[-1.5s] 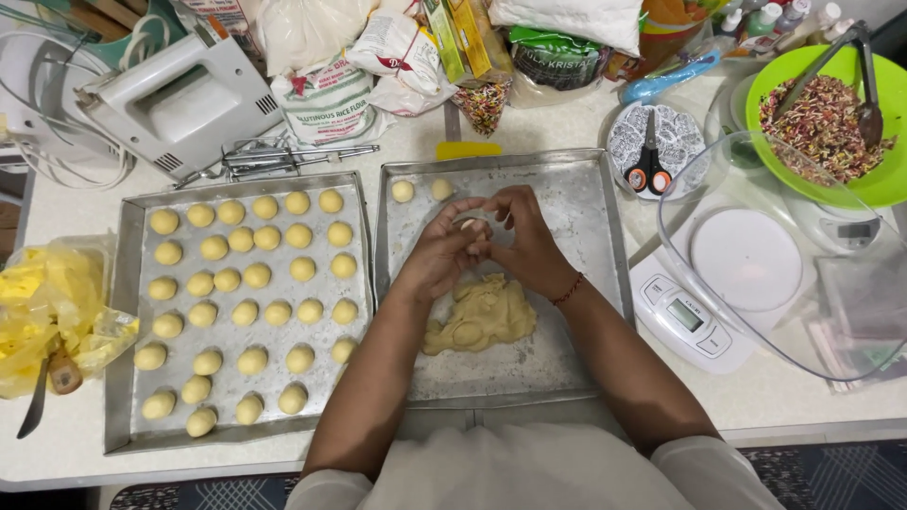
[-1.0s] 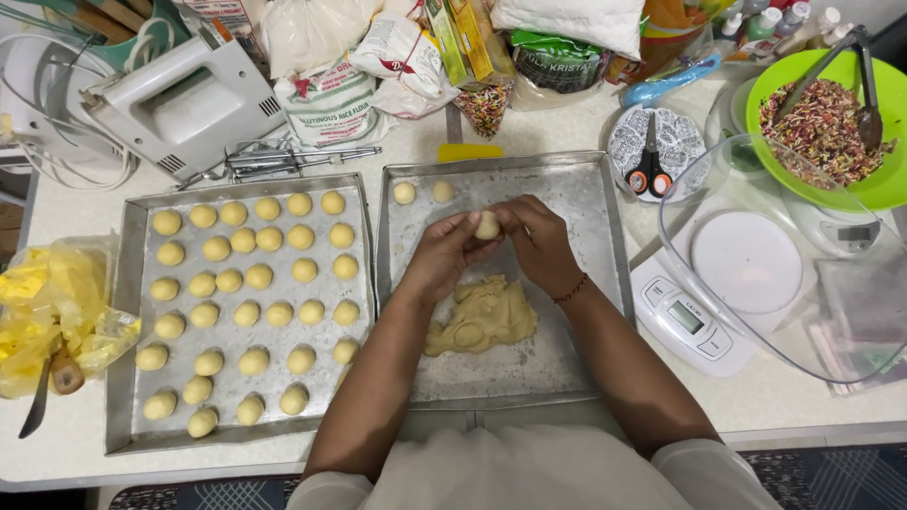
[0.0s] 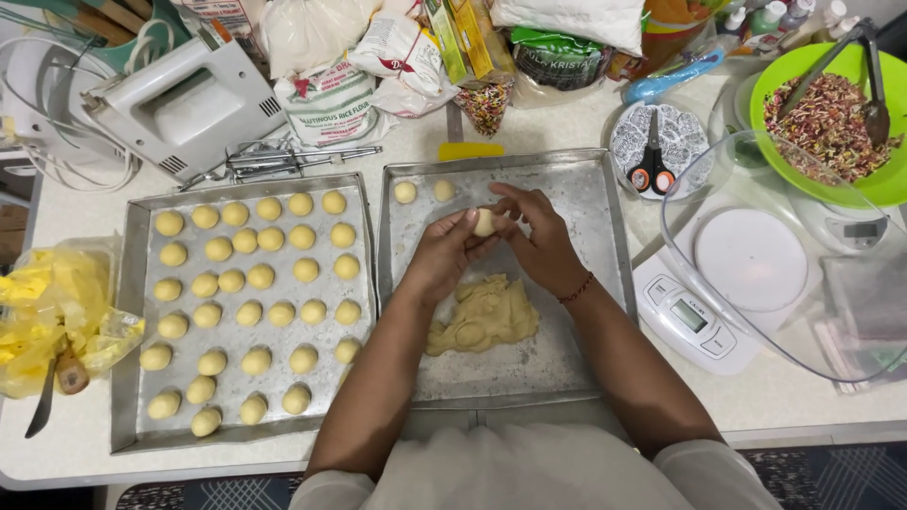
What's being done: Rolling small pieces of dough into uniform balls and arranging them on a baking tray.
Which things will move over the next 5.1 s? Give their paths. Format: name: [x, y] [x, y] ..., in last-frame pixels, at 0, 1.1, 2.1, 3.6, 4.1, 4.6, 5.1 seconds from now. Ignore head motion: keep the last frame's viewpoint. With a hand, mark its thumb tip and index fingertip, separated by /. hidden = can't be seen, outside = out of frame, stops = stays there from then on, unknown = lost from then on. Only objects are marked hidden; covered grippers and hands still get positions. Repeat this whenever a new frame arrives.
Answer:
left hand: [477, 209]/[496, 209] [468, 204]/[498, 214] [453, 203]/[477, 183] [478, 210]/[484, 201] [483, 212]/[483, 201] stops
right hand: [496, 216]/[492, 188] [483, 223]/[482, 220] [471, 226]/[482, 203] [489, 215]/[489, 208] [494, 210]/[497, 210] [492, 214]/[479, 193] [476, 234]/[476, 192]

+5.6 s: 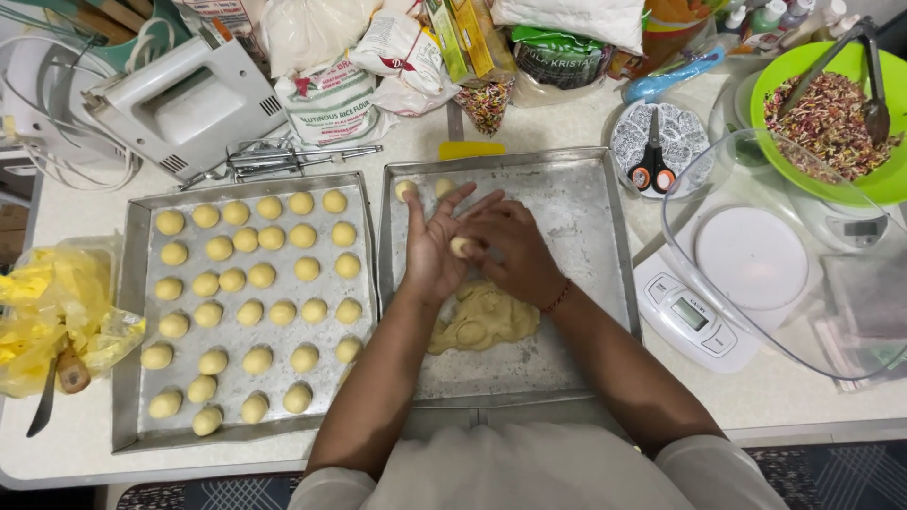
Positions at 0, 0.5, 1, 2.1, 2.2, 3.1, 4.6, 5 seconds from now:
left hand: [404, 192]/[474, 189] [392, 204]/[470, 178] [385, 204]/[456, 172] [371, 200]/[443, 171] [407, 203]/[476, 185] [402, 198]/[470, 185] [408, 187]/[486, 186] [365, 205]/[450, 165]
right hand: [460, 245]/[459, 232] [430, 292]/[418, 240] [432, 282]/[408, 252] [447, 261]/[444, 208] [439, 262]/[440, 204] [456, 241]/[451, 199] [451, 247]/[445, 207] [453, 253]/[447, 209]

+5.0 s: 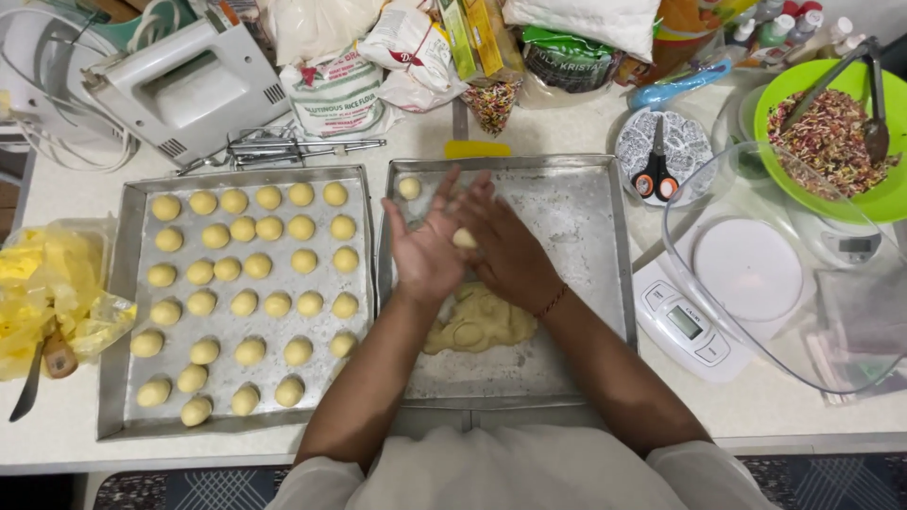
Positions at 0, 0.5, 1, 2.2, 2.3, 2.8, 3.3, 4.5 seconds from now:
left hand: [370, 199]/[458, 162] [375, 198]/[455, 167] [376, 197]/[446, 169] [394, 195]/[469, 175] [390, 195]/[463, 173] [391, 197]/[465, 175] [442, 259]/[445, 201] [406, 232]/[483, 183]
right hand: [456, 251]/[452, 207] [465, 249]/[461, 202] [460, 247]/[450, 210] [480, 240]/[472, 198] [477, 242]/[469, 206] [471, 239]/[457, 222] [442, 271]/[426, 228] [439, 278]/[420, 241]

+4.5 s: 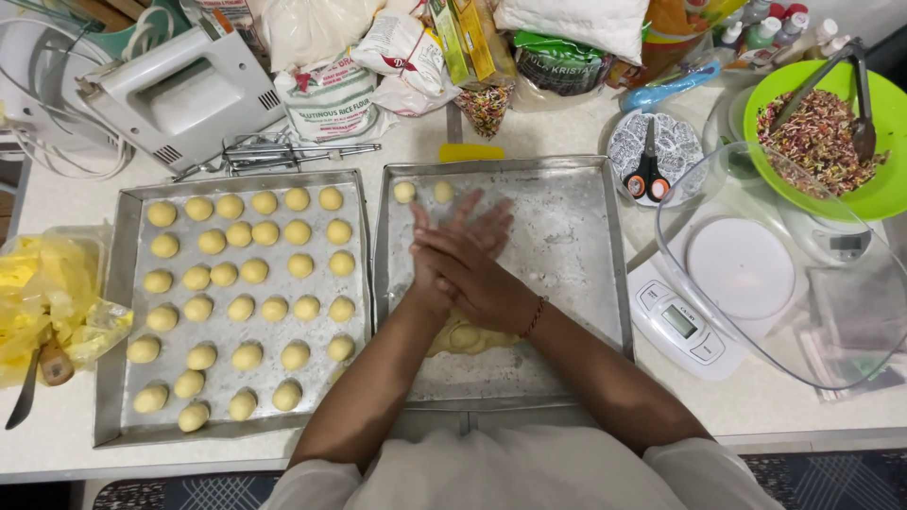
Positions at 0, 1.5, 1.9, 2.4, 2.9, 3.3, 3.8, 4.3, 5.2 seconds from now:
small pale dough ball: hidden [468, 236] [449, 235] [442, 246] [448, 245] hidden hidden hidden hidden
left hand: [401, 235]/[478, 185] [414, 193]/[497, 195] [368, 200]/[450, 172] [367, 205]/[447, 176] [378, 206]/[458, 181] [380, 198]/[459, 183] [389, 204]/[466, 185] [395, 203]/[467, 184] [427, 199]/[499, 196]
right hand: [434, 280]/[414, 244] [454, 243]/[452, 200] [448, 256]/[438, 216] [446, 261]/[430, 232] [454, 260]/[433, 228] [442, 264]/[419, 236] [433, 274]/[410, 246] [437, 270]/[416, 238] [453, 251]/[446, 207]

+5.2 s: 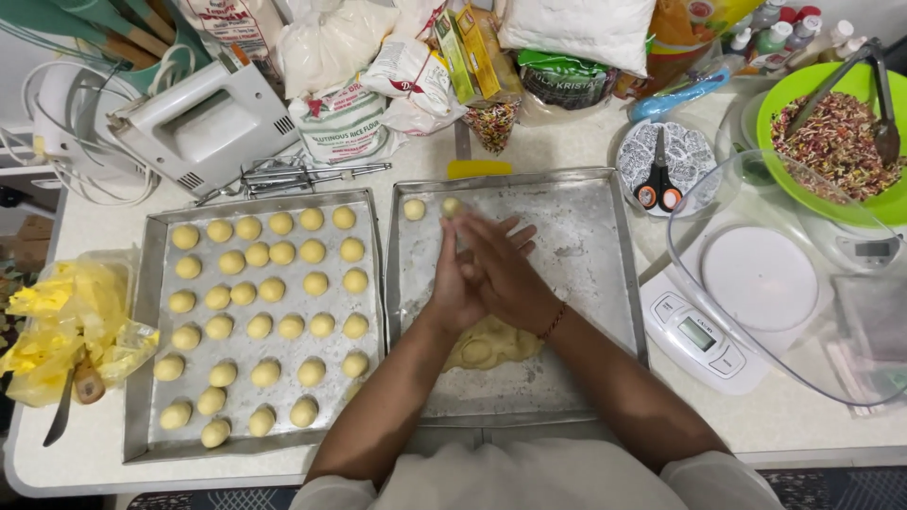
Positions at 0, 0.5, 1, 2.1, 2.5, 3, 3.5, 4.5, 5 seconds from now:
small pale dough ball: hidden [465, 258] [460, 265] [494, 220] [492, 209] [485, 213] stops
left hand: [435, 217]/[506, 212] [412, 220]/[489, 208] [412, 222]/[485, 205] [423, 220]/[451, 212] [442, 224]/[455, 216] [443, 227]/[451, 218] [447, 224]/[453, 219] [520, 343]/[530, 302] [513, 335]/[538, 298]
right hand: [461, 268]/[454, 225] [459, 269]/[448, 231] [457, 272]/[443, 239] [510, 218]/[496, 207] [502, 222]/[499, 192] [508, 222]/[508, 196] [512, 220]/[508, 204] [525, 346]/[535, 327] [593, 365]/[584, 326]

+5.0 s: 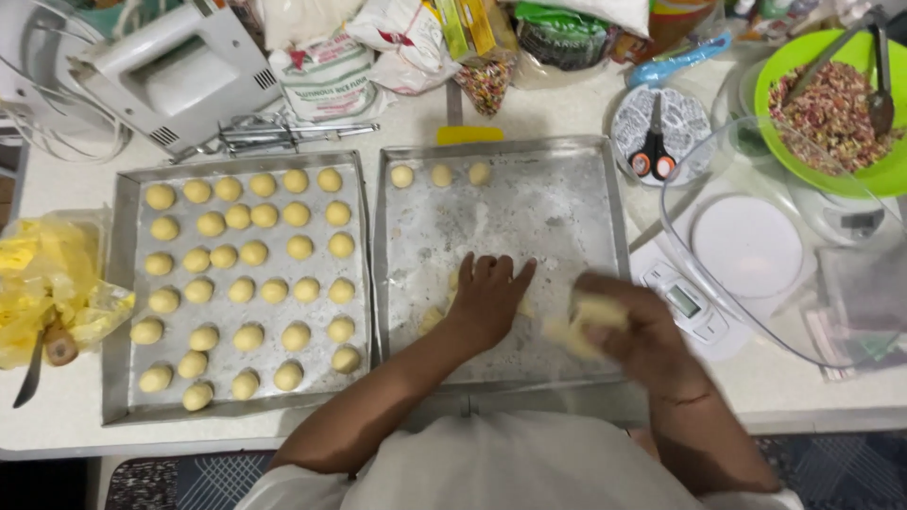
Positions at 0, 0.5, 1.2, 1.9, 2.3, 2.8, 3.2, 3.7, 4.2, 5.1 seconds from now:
small piece of pale dough: [591, 323] [720, 242] [737, 219] [486, 246] [504, 251] [546, 200] [509, 197] [489, 199] [481, 197] [483, 211]
left hand: [503, 304]/[529, 268] [543, 331]/[526, 252] [512, 271]/[503, 231] [499, 253]/[495, 246] [493, 255]/[490, 248] [483, 298]/[481, 286] [488, 320]/[489, 307] [480, 180]/[498, 193] [489, 198]/[497, 183] [483, 186]/[493, 191]
right hand: [582, 330]/[575, 292] [709, 260]/[746, 245] [719, 234]/[751, 227] [487, 259]/[475, 222] [507, 266]/[504, 251] [557, 216]/[557, 172] [525, 207]/[530, 177] [481, 213]/[491, 179] [473, 229]/[501, 213] [477, 211]/[488, 215]

